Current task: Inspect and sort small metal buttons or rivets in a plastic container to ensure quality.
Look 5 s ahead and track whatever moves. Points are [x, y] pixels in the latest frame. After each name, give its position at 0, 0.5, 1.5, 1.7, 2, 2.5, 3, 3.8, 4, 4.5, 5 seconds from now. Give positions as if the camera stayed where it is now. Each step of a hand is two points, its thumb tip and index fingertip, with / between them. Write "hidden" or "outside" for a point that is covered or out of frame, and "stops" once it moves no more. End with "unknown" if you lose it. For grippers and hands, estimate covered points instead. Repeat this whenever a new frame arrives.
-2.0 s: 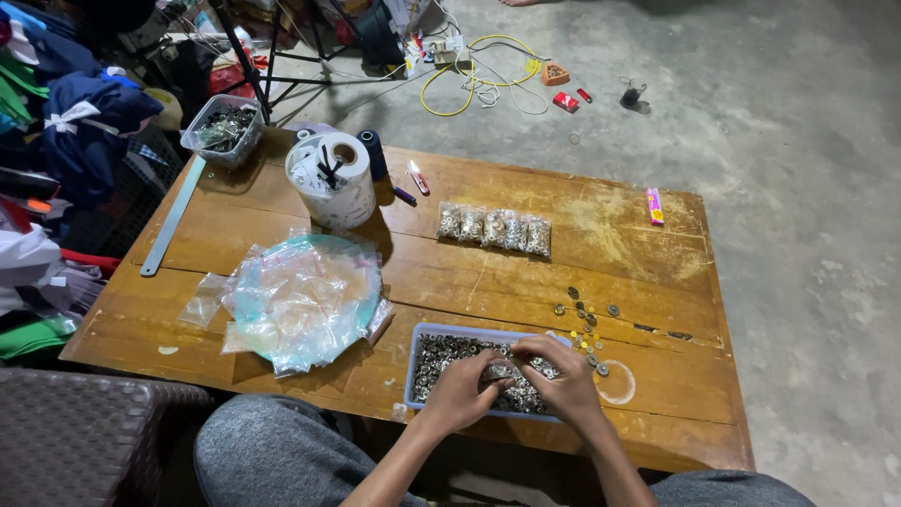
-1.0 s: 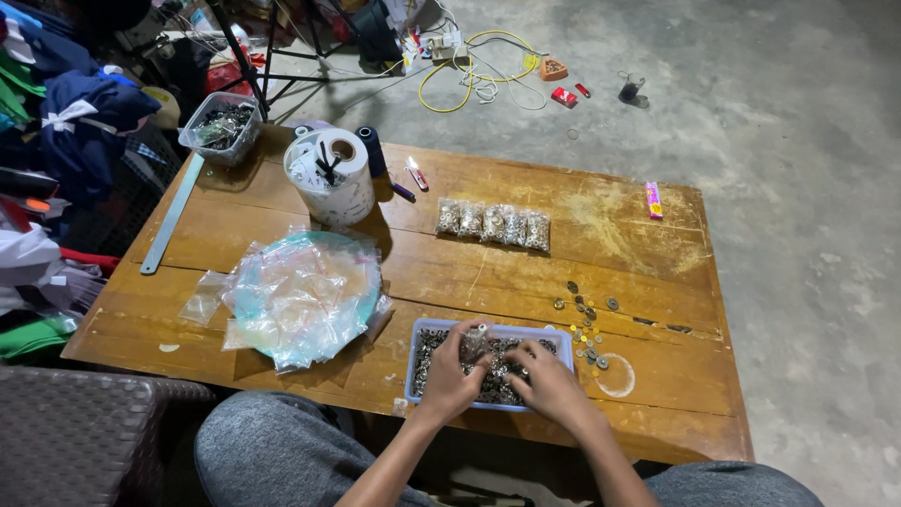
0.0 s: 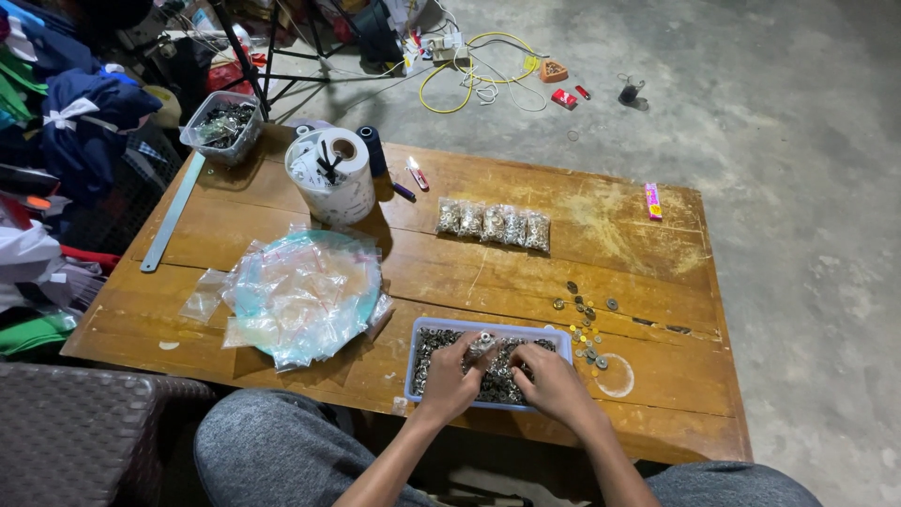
small clear bag of metal buttons: [480, 346] [481, 348] [481, 350] [480, 350] [480, 350] [485, 355] [485, 356] [491, 353] [497, 358] [495, 352] [490, 355]
left hand: [492, 355]/[494, 335] [496, 355]/[497, 335] [497, 354]/[498, 335] [498, 354]/[498, 337] [497, 353]/[498, 336] [507, 365]/[499, 349] [505, 363]/[505, 351] [508, 360]/[502, 348] [511, 368]/[505, 355] [512, 360]/[505, 350] [507, 354]/[507, 348]
right hand: [512, 374]/[509, 370] [511, 373]/[509, 370] [510, 373]/[509, 369] [511, 373]/[509, 370] [510, 374]/[508, 369] [520, 355]/[516, 348] [516, 358]/[513, 354] [524, 344]/[521, 336] [513, 354]/[510, 347] [523, 343]/[517, 333] [512, 372]/[511, 363]

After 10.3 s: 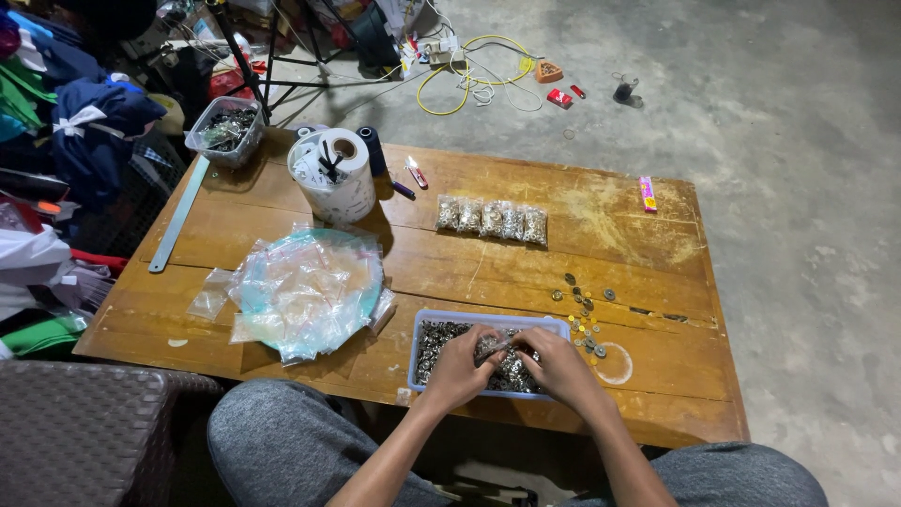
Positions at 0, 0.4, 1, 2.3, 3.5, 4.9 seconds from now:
left hand: [506, 354]/[500, 337] [506, 355]/[500, 335] [506, 373]/[506, 349] [508, 350]/[499, 320] [512, 348]/[507, 336] [494, 349]/[501, 335]
right hand: [520, 357]/[511, 345] [520, 358]/[511, 348] [515, 351]/[508, 341] [515, 369]/[508, 357] [518, 360]/[512, 350] [517, 331]/[510, 321]

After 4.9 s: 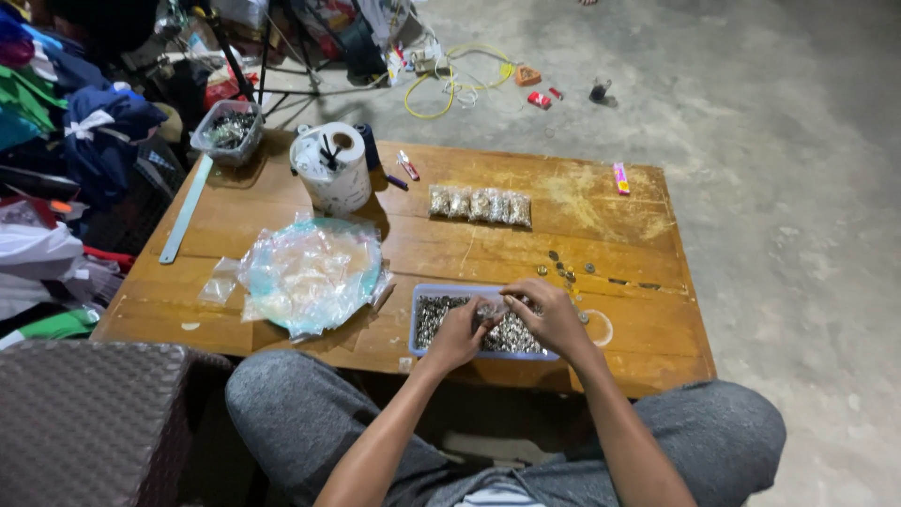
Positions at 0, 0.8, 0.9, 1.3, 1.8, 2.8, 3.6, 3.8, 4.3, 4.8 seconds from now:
left hand: [487, 322]/[493, 308] [500, 312]/[492, 309] [502, 315]/[493, 314] [502, 333]/[493, 325] [506, 340]/[497, 323] [501, 314]/[497, 316] [505, 319]/[495, 298] [500, 314]/[493, 299] [501, 312]/[498, 306] [506, 323]/[498, 305]
right hand: [507, 300]/[500, 291] [520, 331]/[517, 323] [518, 327]/[514, 322] [517, 319]/[508, 312] [509, 320]/[500, 312] [510, 310]/[503, 301] [514, 332]/[508, 322] [510, 341]/[507, 331] [509, 333]/[511, 321] [512, 301]/[510, 296]

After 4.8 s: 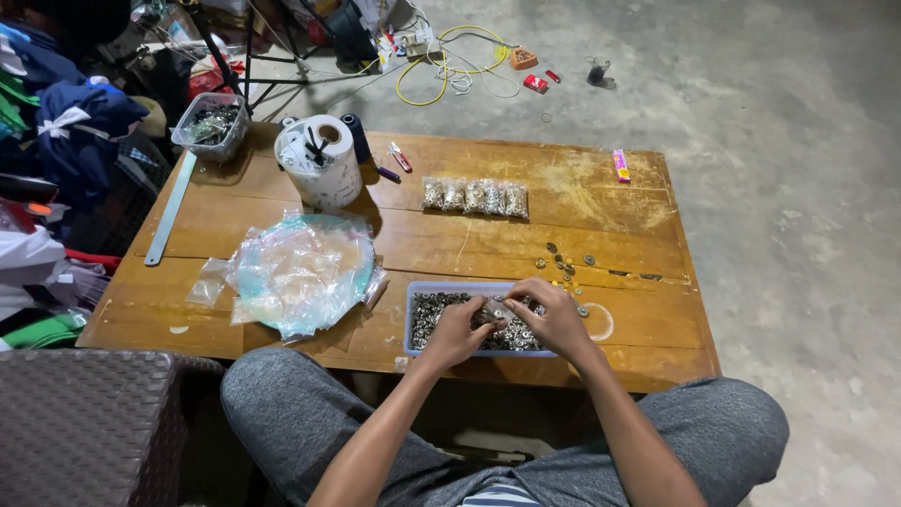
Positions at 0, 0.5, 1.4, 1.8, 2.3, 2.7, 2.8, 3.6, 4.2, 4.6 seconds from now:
small clear bag of metal buttons: [493, 313] [489, 309] [483, 308] [492, 316] [473, 315] [469, 317] [472, 317] [473, 319] [486, 333] [480, 328]
left hand: [503, 327]/[495, 309] [500, 321]/[493, 294] [491, 321]/[488, 311] [494, 330]/[494, 319] [489, 324]/[487, 318] [487, 321]/[483, 323] [488, 322]/[482, 323] [493, 327]/[486, 317] [496, 344]/[488, 328] [497, 344]/[490, 325]
right hand: [509, 304]/[506, 299] [512, 313]/[506, 301] [513, 305]/[503, 294] [509, 309]/[497, 296] [499, 343]/[495, 334] [511, 340]/[498, 328] [508, 336]/[497, 324] [505, 329]/[493, 322] stops

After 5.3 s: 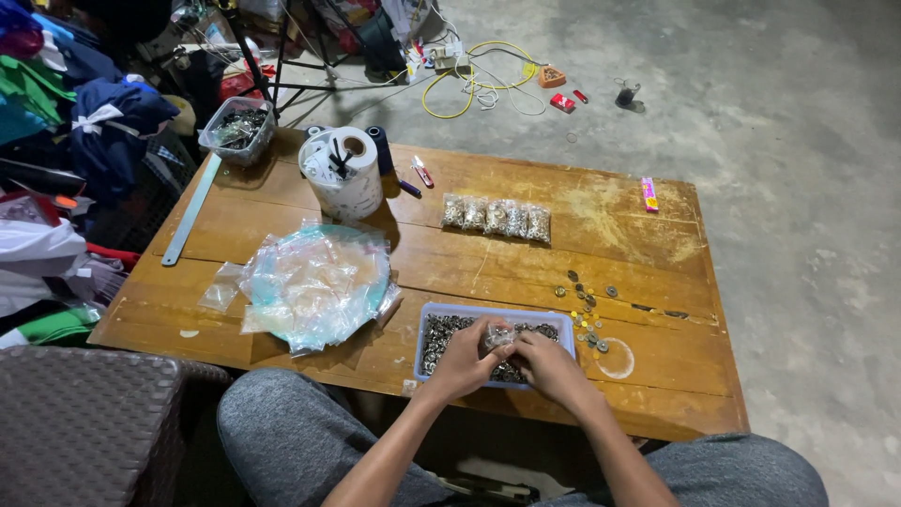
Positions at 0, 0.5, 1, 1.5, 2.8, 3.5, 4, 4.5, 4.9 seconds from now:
right hand: [523, 370]/[515, 359] [517, 365]/[516, 358] [519, 354]/[521, 349] [530, 341]/[517, 330] [518, 360]/[513, 345] [521, 347]/[515, 337] [517, 347]/[511, 342] [520, 331]/[512, 325] [525, 325]/[518, 313]

